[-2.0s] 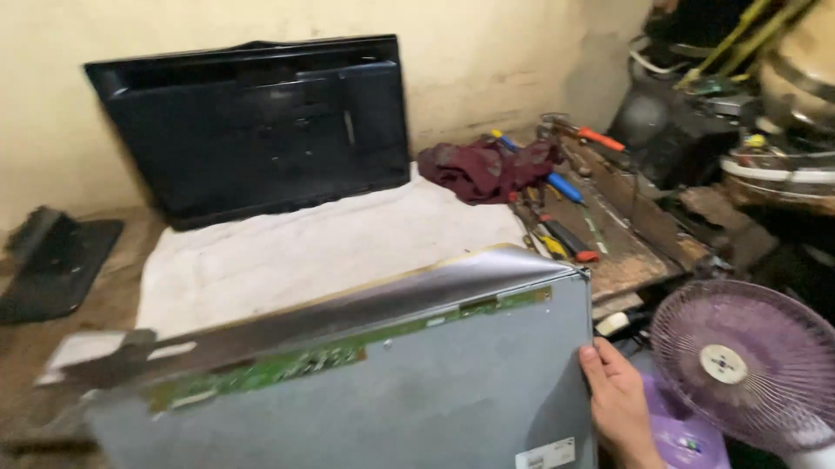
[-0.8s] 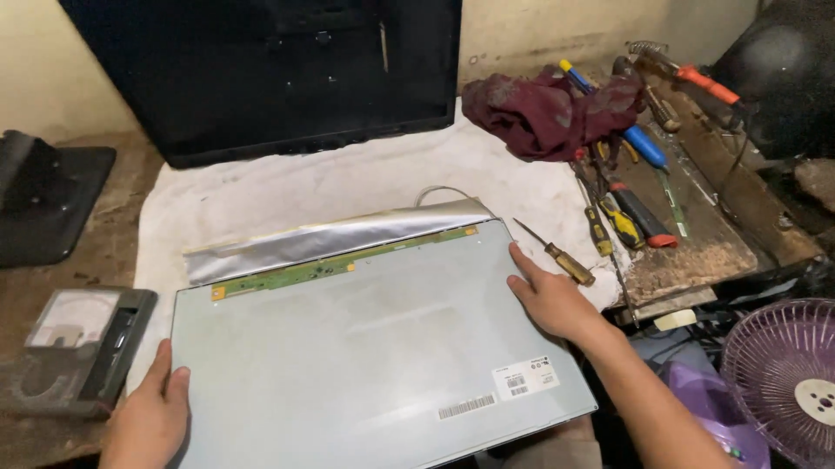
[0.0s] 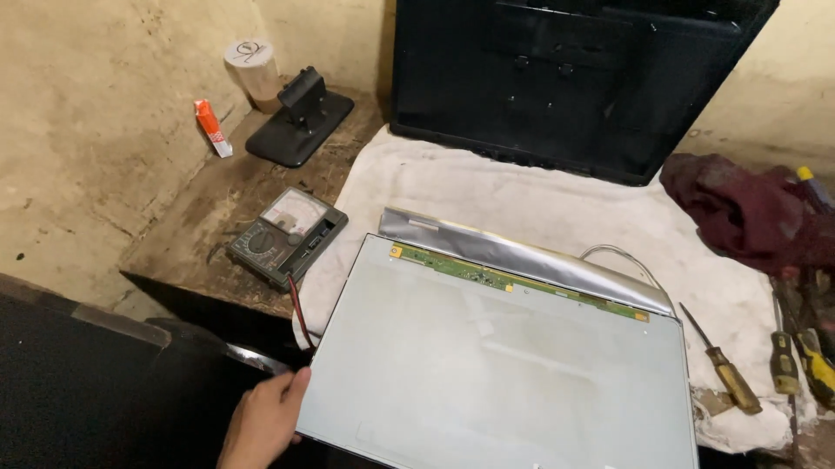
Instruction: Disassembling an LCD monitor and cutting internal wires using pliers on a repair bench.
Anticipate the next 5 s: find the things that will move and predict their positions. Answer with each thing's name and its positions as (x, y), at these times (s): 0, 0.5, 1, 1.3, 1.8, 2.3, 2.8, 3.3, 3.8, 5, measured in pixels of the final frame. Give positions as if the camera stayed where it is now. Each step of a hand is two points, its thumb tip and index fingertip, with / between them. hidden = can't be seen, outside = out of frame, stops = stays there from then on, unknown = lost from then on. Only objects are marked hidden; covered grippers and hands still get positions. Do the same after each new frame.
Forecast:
silver LCD panel: (502, 365) (500, 302) (496, 285) (497, 282) (508, 285) (523, 284) (523, 280) (515, 268) (519, 273) (511, 268)
thin gray wire bundle: (613, 250) (613, 250) hidden hidden hidden hidden hidden hidden hidden (668, 209)
left hand: (309, 372)/(307, 400) (330, 293)/(322, 325) (338, 276)/(330, 284) (342, 276)/(335, 280) (376, 325)/(346, 281) (392, 343)/(345, 290) (399, 325)/(347, 287) (366, 300)/(346, 278) (359, 295)/(344, 284) (351, 288)/(339, 281)

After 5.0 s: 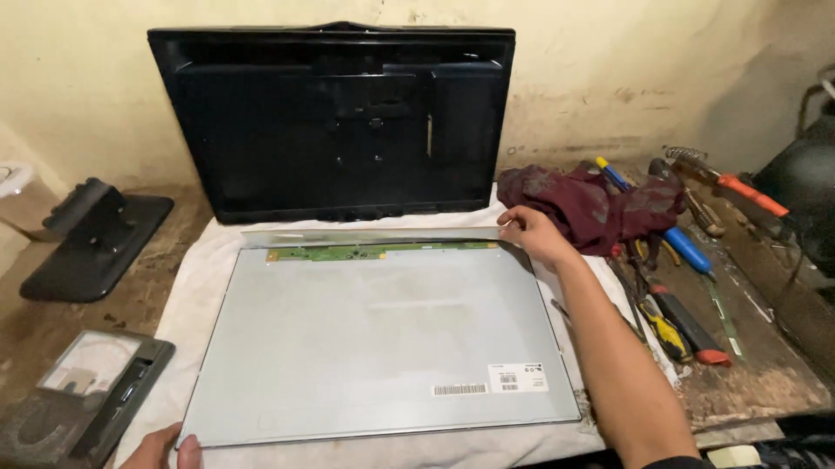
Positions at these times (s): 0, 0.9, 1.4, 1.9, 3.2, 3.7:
silver LCD panel: (385, 332) (386, 336) (384, 337) (387, 349) (373, 339) (408, 360)
thin gray wire bundle: (506, 228) (517, 206) (546, 206) (557, 197) (406, 297) (431, 298)
right hand: (500, 232)/(500, 227) (529, 196)/(535, 213) (583, 181)/(580, 202) (561, 145)/(550, 148) (531, 433)/(513, 379) (428, 353)/(432, 355)

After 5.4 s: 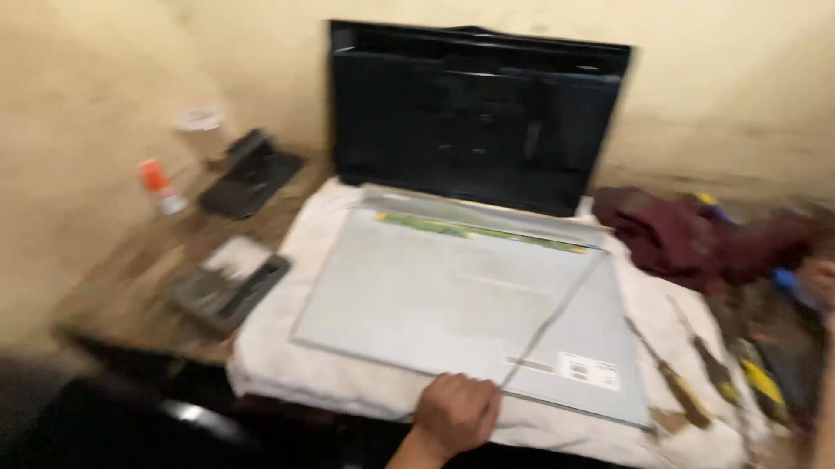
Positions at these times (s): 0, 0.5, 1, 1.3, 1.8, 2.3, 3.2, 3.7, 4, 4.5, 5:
thin gray wire bundle: (555, 319) (561, 323) (536, 312) (528, 302) (537, 321) (541, 282) (548, 251) (545, 252) (544, 261) (481, 217) (494, 245)
yellow-handled cutting pliers: hidden hidden (629, 312) (573, 310) (586, 289) (559, 272) (576, 243) (583, 231) (590, 228) (559, 237) (541, 242)
left hand: (497, 392)/(482, 406) (512, 387)/(496, 399) (481, 349)/(487, 349) (477, 341)/(484, 342) (509, 341)/(508, 348) (540, 274)/(544, 280) (545, 251)/(548, 255) (538, 252)/(544, 252) (530, 254)/(542, 263) (478, 208)/(493, 213) (463, 237)/(466, 251)

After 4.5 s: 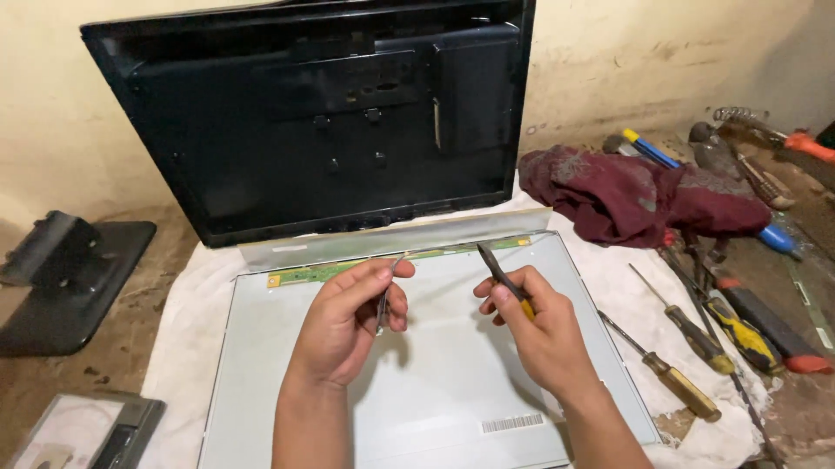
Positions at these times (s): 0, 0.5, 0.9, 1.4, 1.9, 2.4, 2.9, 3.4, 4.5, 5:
thin gray wire bundle: (397, 264) (427, 283) (441, 307) (442, 305) (464, 329) (466, 307) (464, 312) (460, 323) (438, 272) (438, 279)
yellow-handled cutting pliers: (504, 280) (481, 296) (470, 308) (528, 263) (538, 263) (536, 261) (525, 264) (526, 262) (460, 318) (460, 315)
left hand: (386, 270)/(409, 267) (382, 300)/(392, 315) (388, 320)/(404, 326) (372, 337)/(389, 337) (470, 340)/(451, 313) (435, 324)/(439, 321) (435, 317)/(437, 324) (437, 344)/(442, 359) (421, 278)/(437, 282) (428, 302)/(447, 277)
right hand: (497, 290)/(484, 296) (480, 303)/(475, 314) (469, 314)/(479, 330) (529, 272)/(513, 279) (541, 268)/(526, 279) (540, 268)/(525, 279) (529, 270)/(513, 280) (531, 271)/(526, 281) (464, 330)/(463, 341) (465, 330)/(459, 335)

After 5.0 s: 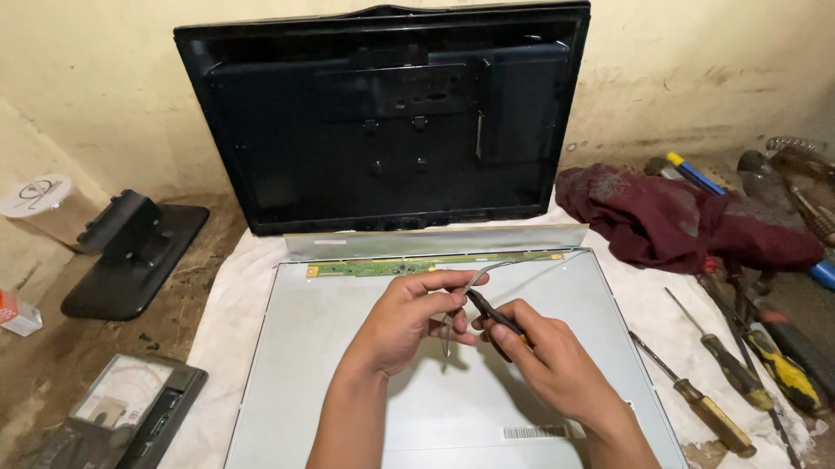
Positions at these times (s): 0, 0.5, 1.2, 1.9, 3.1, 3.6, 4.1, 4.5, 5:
thin gray wire bundle: (475, 278) (475, 276) (478, 278) (482, 278) (510, 288) (501, 279) (499, 280) (503, 281) (494, 281)
yellow-handled cutting pliers: (493, 315) (493, 316) (495, 317) (496, 317) (561, 289) (521, 304) (508, 302) stops
left hand: (464, 298)/(484, 276) (463, 308)/(481, 274) (468, 304)/(484, 283) (476, 311)/(492, 290) (501, 304)/(505, 310) (488, 282)/(492, 286) (486, 283)/(488, 287) (487, 284)/(485, 291) (481, 278)/(488, 285)
right hand: (497, 329)/(490, 335) (496, 328)/(490, 333) (499, 328)/(506, 347) (499, 326)/(502, 338) (534, 297)/(534, 302) (509, 310)/(507, 330) (504, 313)/(494, 324) (503, 309)/(511, 333) (505, 310)/(530, 335)

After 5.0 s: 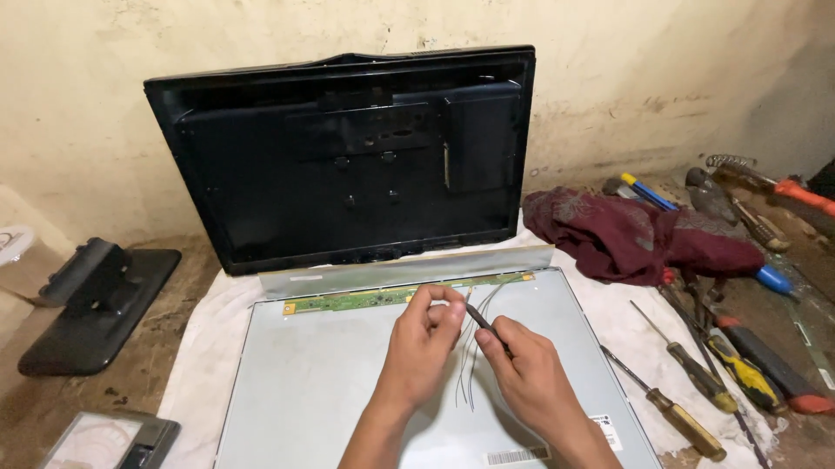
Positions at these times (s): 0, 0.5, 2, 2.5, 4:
thin gray wire bundle: (470, 307) (468, 318) (473, 320) (490, 321) (484, 335)
yellow-handled cutting pliers: (487, 327) (474, 335) (705, 303) (537, 314) (528, 361)
left hand: (457, 305)/(464, 312) (458, 310)/(472, 317) (444, 338)/(448, 327) (477, 328)/(482, 318) (440, 309)/(439, 310)
right hand: (483, 335)/(509, 359) (477, 345)/(505, 368) (751, 294)/(708, 275) (512, 324)/(506, 308) (538, 358)/(544, 352)

